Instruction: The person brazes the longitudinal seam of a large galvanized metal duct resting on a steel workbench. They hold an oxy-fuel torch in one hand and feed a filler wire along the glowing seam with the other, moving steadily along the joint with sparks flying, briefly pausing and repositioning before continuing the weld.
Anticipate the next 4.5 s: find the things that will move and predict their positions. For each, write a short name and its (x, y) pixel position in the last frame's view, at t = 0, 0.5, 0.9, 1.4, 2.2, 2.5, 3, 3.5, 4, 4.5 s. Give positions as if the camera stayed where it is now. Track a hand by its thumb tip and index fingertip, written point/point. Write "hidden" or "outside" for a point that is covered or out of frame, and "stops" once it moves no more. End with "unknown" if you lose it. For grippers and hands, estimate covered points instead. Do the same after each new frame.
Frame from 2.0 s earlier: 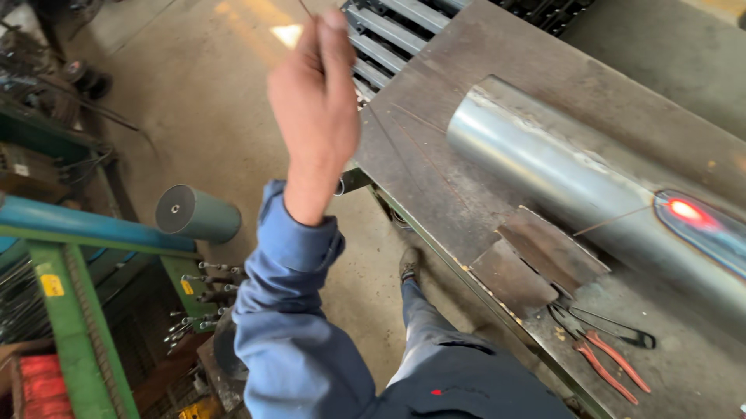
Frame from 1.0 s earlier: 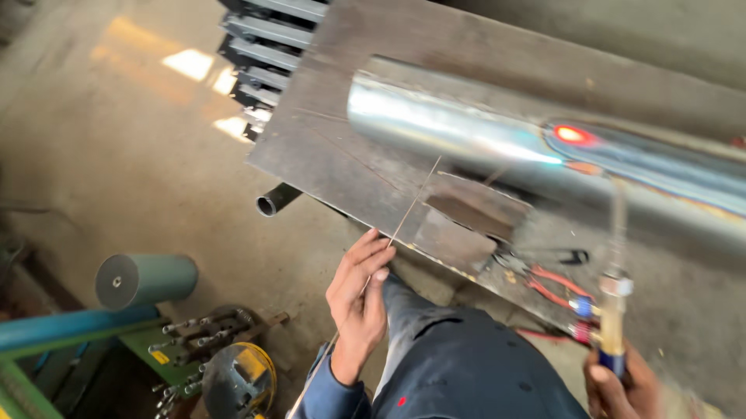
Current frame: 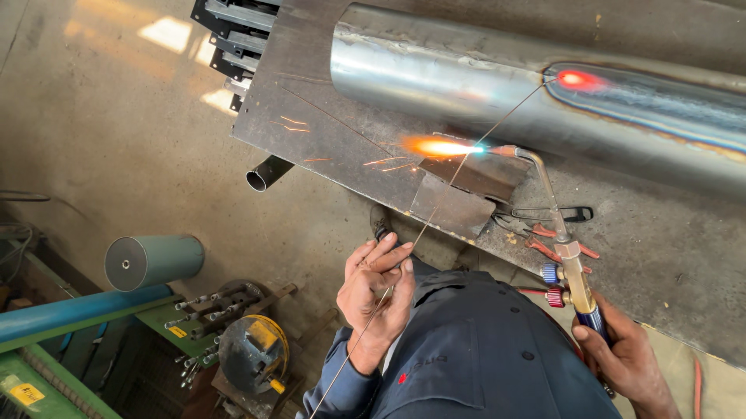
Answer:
oxy-fuel torch with blue and brass handle: (569, 257) (566, 257) (568, 257) (568, 258) (603, 262) (627, 244) (635, 198) (633, 190) stops
long thin filler wire: (396, 274) (396, 274) (396, 275) (395, 277) (393, 280) (394, 275) (396, 229) (397, 187) (391, 167) (388, 169)
left hand: (407, 259)/(391, 279) (406, 258)/(390, 279) (407, 260)/(390, 280) (408, 258)/(392, 278) (409, 257)/(393, 277) (405, 257)/(390, 276) (388, 246)/(372, 259) (362, 226)/(343, 239) (354, 204)/(337, 211) (343, 211)/(338, 214)
right hand: (576, 329)/(572, 298) (576, 329)/(570, 304) (576, 329)/(572, 296) (575, 329)/(572, 293) (595, 334)/(589, 303) (621, 322)/(606, 292) (636, 277)/(650, 233) (632, 267)/(648, 226) (628, 260)/(646, 217) (635, 264)/(653, 219)

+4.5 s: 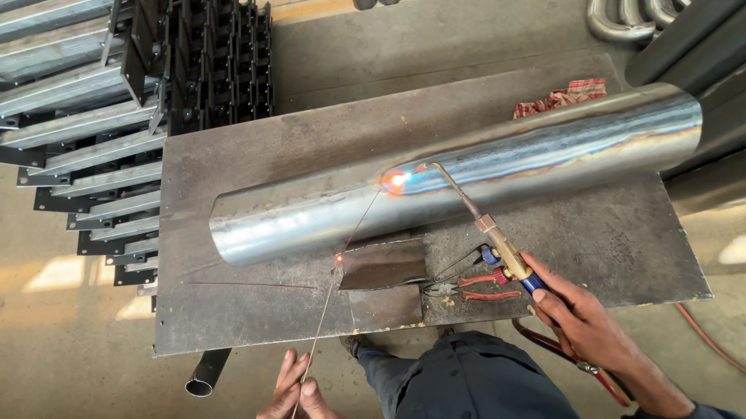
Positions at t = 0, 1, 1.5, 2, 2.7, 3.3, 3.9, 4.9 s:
oxy-fuel torch with blue and brass handle: (497, 239) (490, 236) (488, 237) (489, 237) (485, 236) stops
long thin filler wire: (324, 314) (323, 334) (324, 337) (328, 338) stops
left hand: (302, 379)/(300, 382) (312, 384)/(302, 408) (311, 387)/(303, 413) (316, 386)/(309, 409) (317, 381)/(310, 406) (319, 378)/(311, 402) (319, 376)/(311, 399) (324, 374)/(317, 397)
right hand: (534, 295)/(524, 253) (534, 296)/(518, 257) (531, 296)/(516, 256) (531, 297)/(517, 257) (526, 295)/(513, 255) stops

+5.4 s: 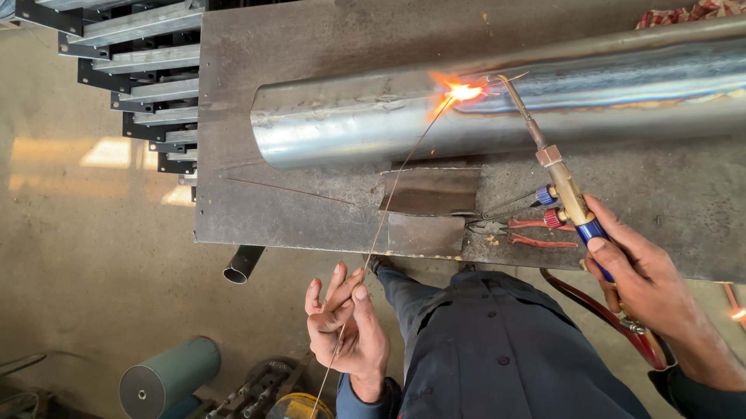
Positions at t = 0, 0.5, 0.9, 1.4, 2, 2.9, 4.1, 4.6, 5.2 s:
left hand: (359, 287)/(351, 309) (360, 286)/(351, 308) (361, 284)/(351, 306) (360, 285)/(351, 306) (362, 282)/(353, 304) (362, 279)/(354, 300) (366, 276)/(357, 297) stops

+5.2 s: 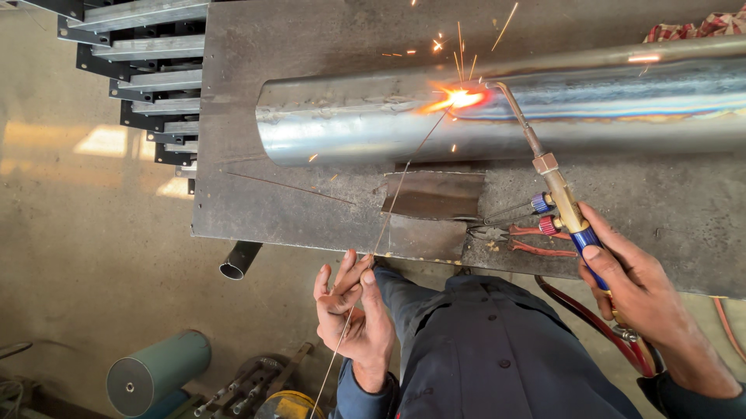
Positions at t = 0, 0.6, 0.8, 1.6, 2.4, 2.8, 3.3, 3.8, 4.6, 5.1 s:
long thin filler wire: (372, 260) (372, 257) (371, 257) (370, 257) (370, 258) (369, 254) (372, 245) (370, 247) (369, 226) (363, 253)
left hand: (368, 274)/(358, 294) (367, 272)/(357, 290) (367, 271)/(357, 290) (366, 269)/(357, 288) (367, 267)/(357, 283) (365, 267)/(354, 282) (365, 266)/(358, 284) (366, 270)/(357, 280) (344, 291)/(348, 282) (351, 287)/(349, 284)
right hand: (586, 248)/(583, 208) (585, 247)/(579, 204) (587, 248)/(583, 208) (583, 246)/(580, 206) (584, 251)/(579, 209) (579, 250)/(576, 208) (581, 254)/(576, 208) (584, 261)/(577, 209) stops

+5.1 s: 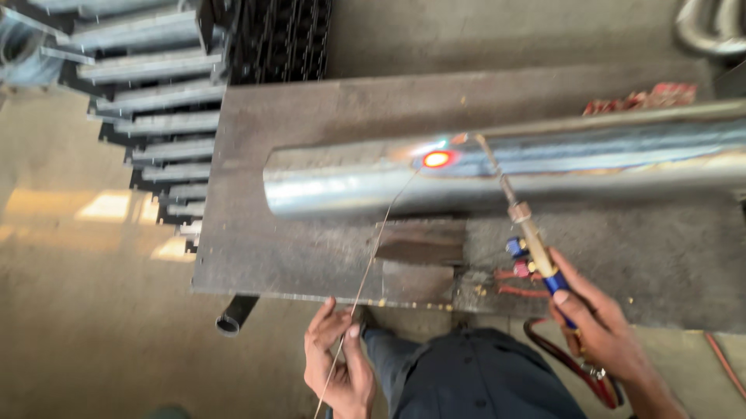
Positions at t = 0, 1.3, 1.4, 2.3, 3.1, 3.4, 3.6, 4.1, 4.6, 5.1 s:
oxy-fuel torch with blue and brass handle: (528, 229) (510, 228) (509, 228) stops
long thin filler wire: (359, 291) (342, 306) (342, 306) (343, 305) (338, 307) stops
left hand: (349, 323)/(346, 320) (330, 336)/(320, 355) (329, 336)/(319, 355) (331, 334)/(320, 353) (330, 329)/(320, 348) (329, 328)/(317, 346) (329, 327)/(317, 347) (329, 326)/(319, 343) stops
right hand: (558, 297)/(554, 254) (540, 293)/(535, 252) (540, 293)/(534, 252) (539, 292)/(532, 251) stops

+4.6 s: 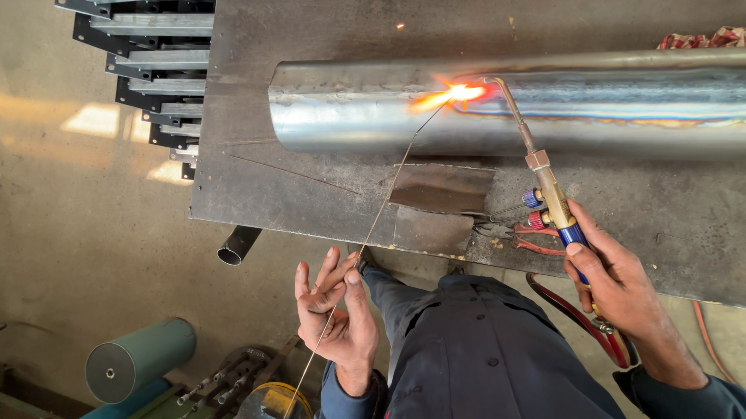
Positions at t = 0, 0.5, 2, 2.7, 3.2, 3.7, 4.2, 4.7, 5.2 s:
oxy-fuel torch with blue and brass handle: (545, 177) (549, 179) hidden hidden (565, 174) (547, 179) stops
long thin filler wire: (359, 256) (360, 256) (349, 280) (346, 288) (345, 278) (347, 258) (351, 260) stops
left hand: (352, 274)/(342, 291) (354, 271)/(344, 289) (360, 262)/(350, 271) (356, 269)/(350, 274) (345, 284)/(339, 290) (334, 286)/(324, 303) (338, 286)/(327, 306) (340, 285)/(329, 305) (343, 283)/(332, 300)

